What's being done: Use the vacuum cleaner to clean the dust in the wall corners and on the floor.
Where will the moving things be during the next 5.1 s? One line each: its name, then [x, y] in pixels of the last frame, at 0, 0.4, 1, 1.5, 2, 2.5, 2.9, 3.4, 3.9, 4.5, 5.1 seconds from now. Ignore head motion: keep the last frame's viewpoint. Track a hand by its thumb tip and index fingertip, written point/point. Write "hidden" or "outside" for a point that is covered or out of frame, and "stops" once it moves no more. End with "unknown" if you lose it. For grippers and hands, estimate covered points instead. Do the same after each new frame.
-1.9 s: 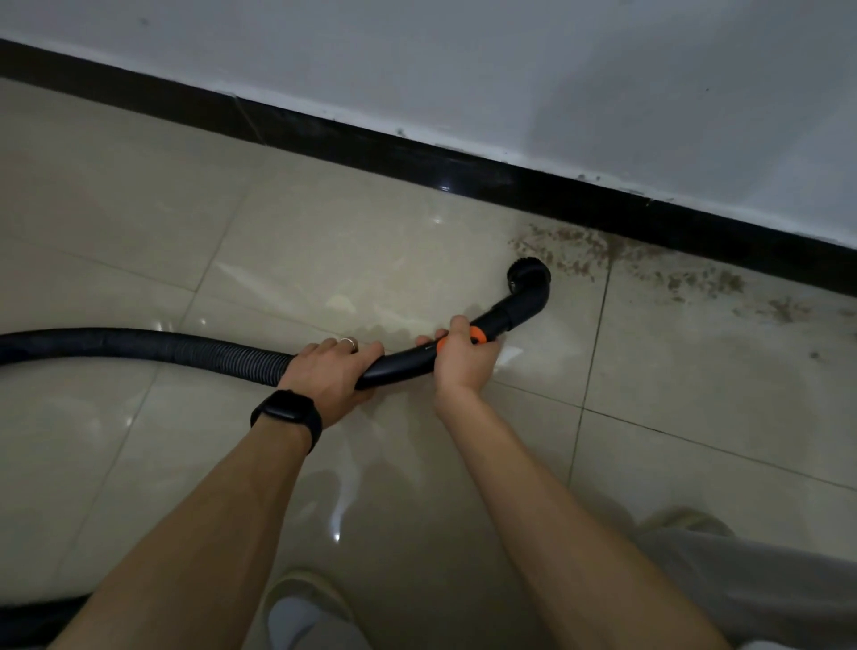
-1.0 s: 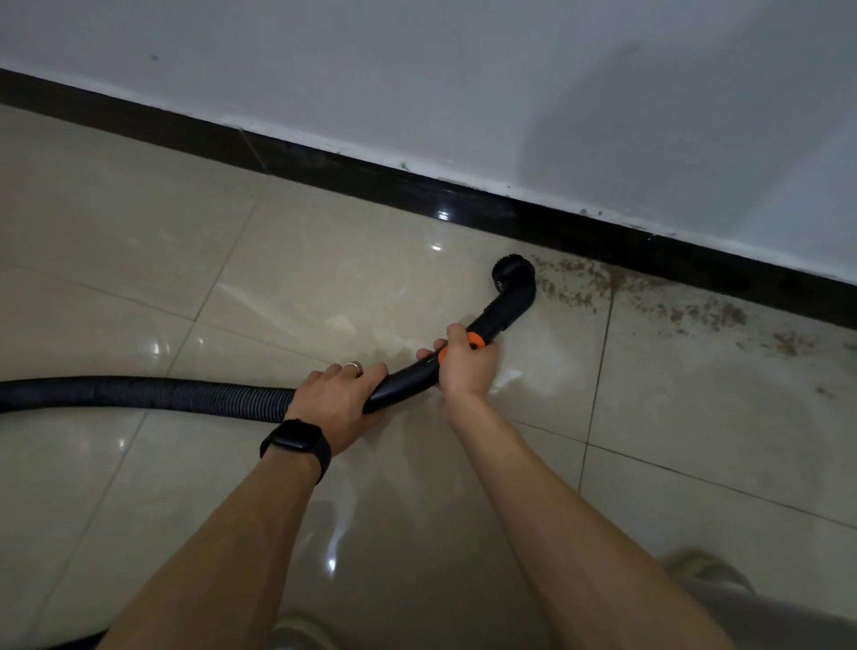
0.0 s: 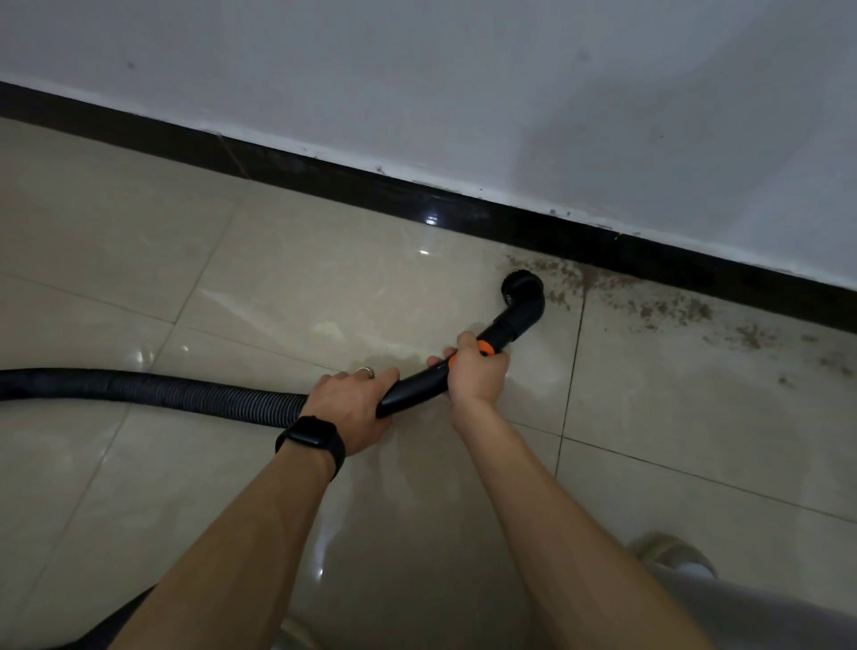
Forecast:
black vacuum hose with brush nozzle and orange ring: [423, 386] [419, 368] [385, 365] [479, 433] [440, 407] [440, 353] [405, 354] [455, 433] [478, 412] [476, 390] [462, 353]
left hand: [391, 403]/[393, 382] [390, 385]/[387, 368] [359, 388]/[353, 370] [436, 437]/[448, 412] [397, 421]/[409, 389] [403, 380]/[404, 349] [377, 377]/[373, 344] [412, 457]/[416, 419] [443, 438]/[438, 400] [443, 409]/[450, 371] [431, 378]/[434, 343]
right hand: [463, 341]/[471, 344] [452, 319]/[458, 323] [416, 312]/[423, 319] [531, 401]/[537, 405] [493, 367]/[500, 371] [475, 306]/[480, 311] [435, 301]/[447, 312] [496, 399]/[504, 400] [517, 375]/[519, 381] [508, 347]/[509, 355] [488, 302]/[499, 319]

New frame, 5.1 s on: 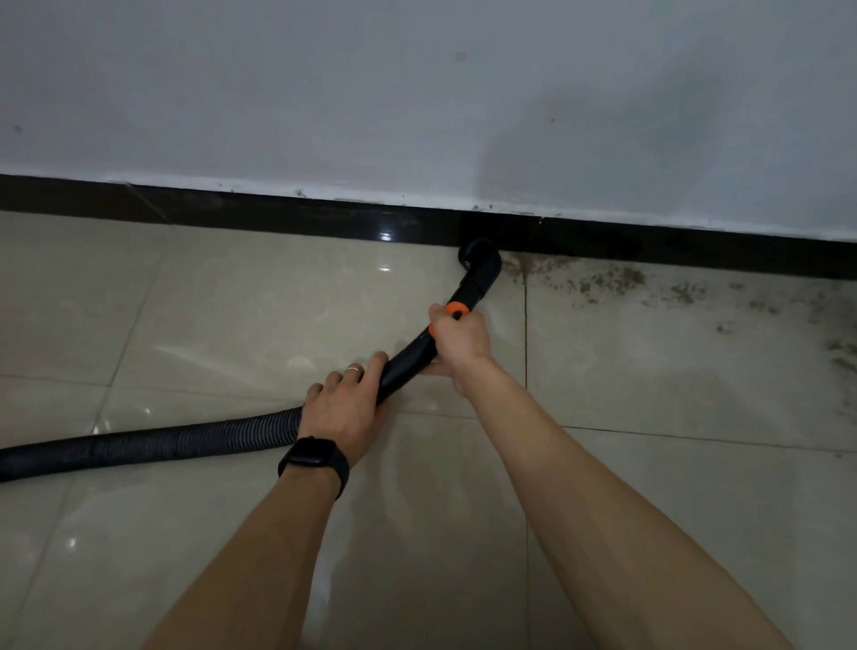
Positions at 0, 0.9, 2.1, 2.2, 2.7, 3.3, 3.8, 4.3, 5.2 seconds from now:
black vacuum hose with brush nozzle and orange ring: [411, 359] [512, 432] [498, 410] [501, 406] [432, 382] [415, 358] [464, 410] [458, 386] [448, 347]
left hand: [383, 391]/[381, 354] [478, 446]/[497, 414] [460, 422]/[491, 377] [461, 419]/[494, 373] [389, 403]/[414, 350] [380, 380]/[395, 328] [428, 422]/[454, 377] [429, 408]/[446, 361] [423, 373]/[432, 323]
right hand: [428, 304]/[445, 319] [569, 384]/[570, 396] [535, 381]/[531, 382] [538, 377]/[535, 379] [463, 349]/[463, 351] [442, 317]/[442, 324] [505, 380]/[503, 390] [489, 353]/[492, 363] [476, 309]/[479, 314]

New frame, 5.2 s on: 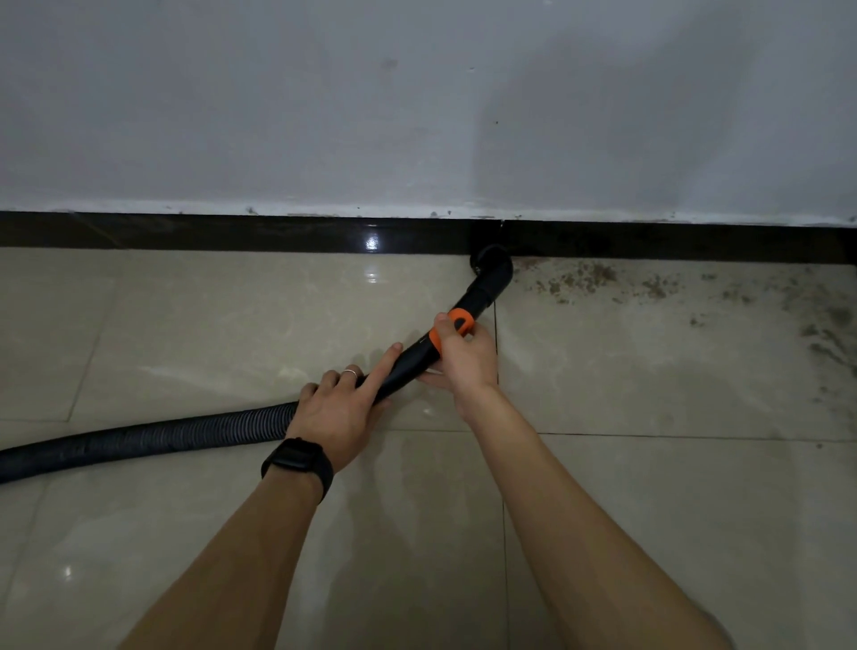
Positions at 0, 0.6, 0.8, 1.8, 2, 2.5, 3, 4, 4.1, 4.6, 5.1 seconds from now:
black vacuum hose with brush nozzle and orange ring: [412, 360] [399, 397] [441, 406] [437, 354] [419, 353] [380, 363] [488, 415] [462, 358] [461, 354] [463, 380] [596, 449]
left hand: [388, 390]/[390, 339] [369, 426]/[374, 365] [409, 429]/[423, 372] [400, 382]/[411, 329] [381, 380]/[392, 328] [347, 396]/[350, 344] [453, 434]/[473, 386] [422, 386]/[439, 332] [424, 381]/[438, 329] [431, 405]/[442, 352] [562, 467]/[590, 418]
right hand: [440, 319]/[445, 323] [432, 355]/[436, 363] [480, 367]/[478, 373] [464, 312]/[462, 318] [445, 312]/[444, 317] [407, 319]/[412, 329] [530, 380]/[526, 384] [493, 319]/[492, 324] [492, 314]/[491, 320] [497, 341]/[496, 349] [645, 420]/[628, 425]

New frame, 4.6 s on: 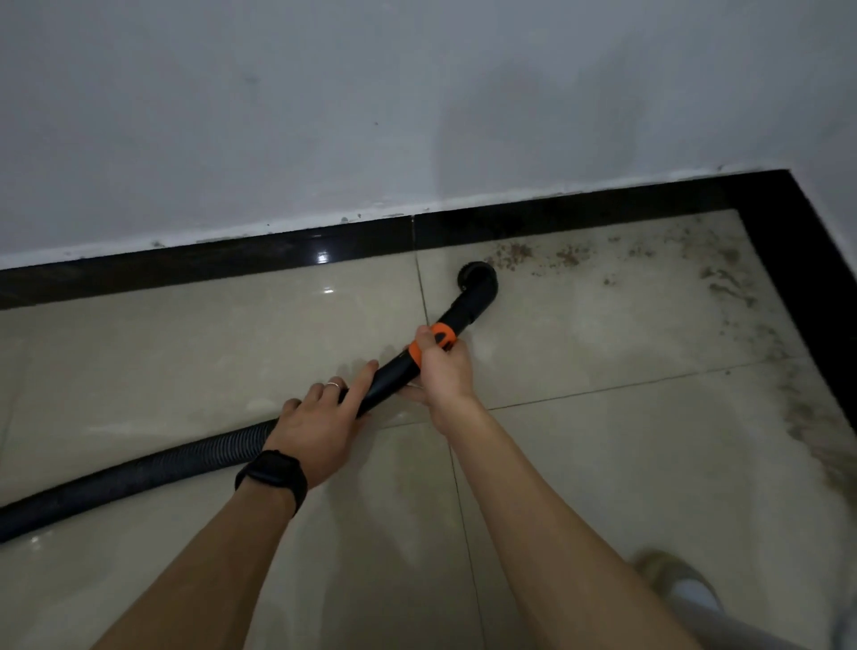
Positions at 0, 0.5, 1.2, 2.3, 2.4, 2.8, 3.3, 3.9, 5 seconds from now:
black vacuum hose with brush nozzle and orange ring: [394, 374] [526, 414] [525, 440] [612, 439] [633, 437] [615, 407] [584, 363] [472, 371] [396, 361]
left hand: [366, 404]/[367, 351] [496, 436]/[513, 386] [490, 460]/[515, 410] [575, 451]/[607, 403] [593, 447]/[626, 400] [579, 421]/[606, 375] [556, 383]/[570, 334] [447, 403]/[449, 348] [384, 396]/[370, 344]
right hand: [421, 331]/[424, 339] [565, 378]/[553, 386] [567, 410]/[559, 417] [655, 412]/[644, 418] [674, 412]/[661, 418] [654, 379]/[640, 384] [617, 326]/[603, 335] [496, 326]/[489, 334] [417, 307]/[420, 319]

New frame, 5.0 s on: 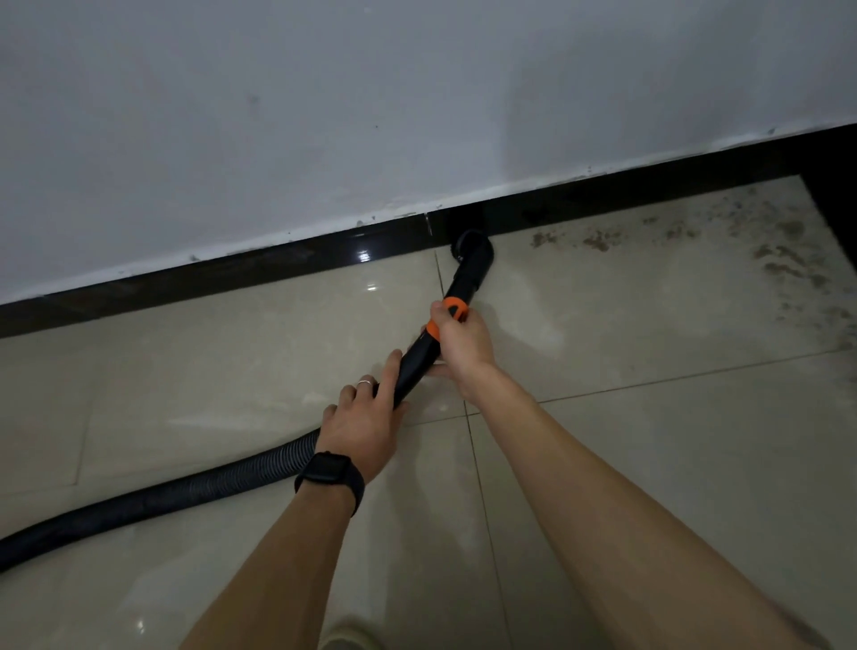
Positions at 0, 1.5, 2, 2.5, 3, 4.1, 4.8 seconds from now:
black vacuum hose with brush nozzle and orange ring: [415, 360] [488, 336] [480, 336] [506, 355] [514, 325] [539, 333] [553, 362]
left hand: [403, 396]/[388, 344] [465, 369]/[466, 313] [461, 369]/[458, 314] [480, 384]/[490, 327] [494, 359]/[495, 302] [515, 364]/[524, 306] [527, 392]/[541, 334]
right hand: [434, 306]/[439, 317] [513, 286]/[512, 300] [502, 285]/[500, 299] [538, 312]/[537, 320] [538, 277]/[537, 291] [567, 289]/[565, 300] [589, 321]/[585, 335]

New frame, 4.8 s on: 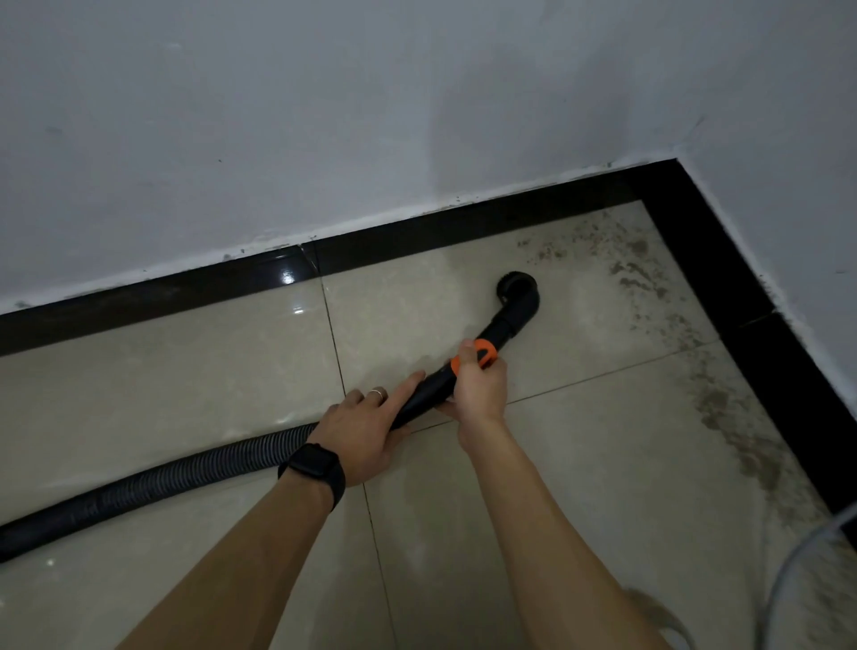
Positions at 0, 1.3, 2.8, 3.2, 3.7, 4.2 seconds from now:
black vacuum hose with brush nozzle and orange ring: [434, 387] [446, 383] [453, 326] [487, 361] [502, 339] [527, 297]
left hand: [409, 421]/[416, 361] [422, 411]/[431, 352] [421, 359]/[423, 311] [465, 389]/[462, 340] [478, 375]/[474, 328] [496, 327]/[506, 269]
right hand: [466, 344]/[467, 356] [478, 339]/[479, 351] [476, 276]/[479, 291] [515, 311]/[515, 327] [532, 288]/[534, 299] [552, 257]/[552, 269]

